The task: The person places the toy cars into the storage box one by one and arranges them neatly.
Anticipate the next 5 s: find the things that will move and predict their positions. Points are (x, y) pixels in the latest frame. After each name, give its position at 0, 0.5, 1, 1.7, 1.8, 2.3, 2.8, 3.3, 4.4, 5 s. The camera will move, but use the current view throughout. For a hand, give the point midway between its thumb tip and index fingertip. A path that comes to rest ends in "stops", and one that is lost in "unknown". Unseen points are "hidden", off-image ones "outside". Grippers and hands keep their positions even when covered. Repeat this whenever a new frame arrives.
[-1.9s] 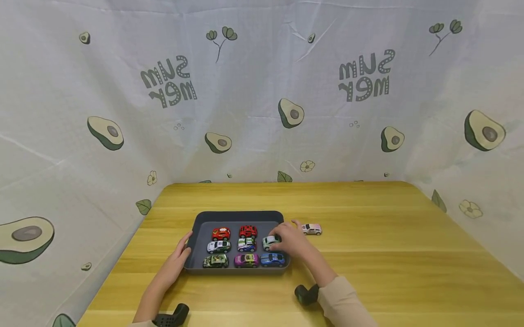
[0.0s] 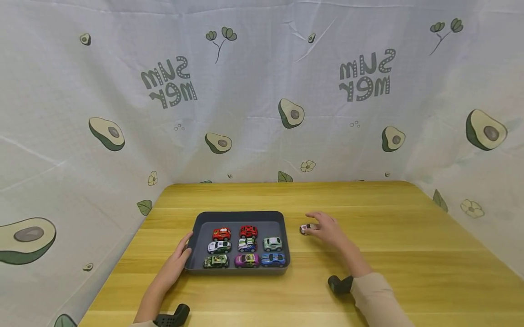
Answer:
white and pink toy car: (309, 229) (310, 227) (311, 229) (299, 222) (296, 221) (277, 222) (272, 226) (271, 230) stops
right hand: (315, 223) (318, 229) (320, 231) (307, 225) (304, 224) (284, 226) (279, 229) stops

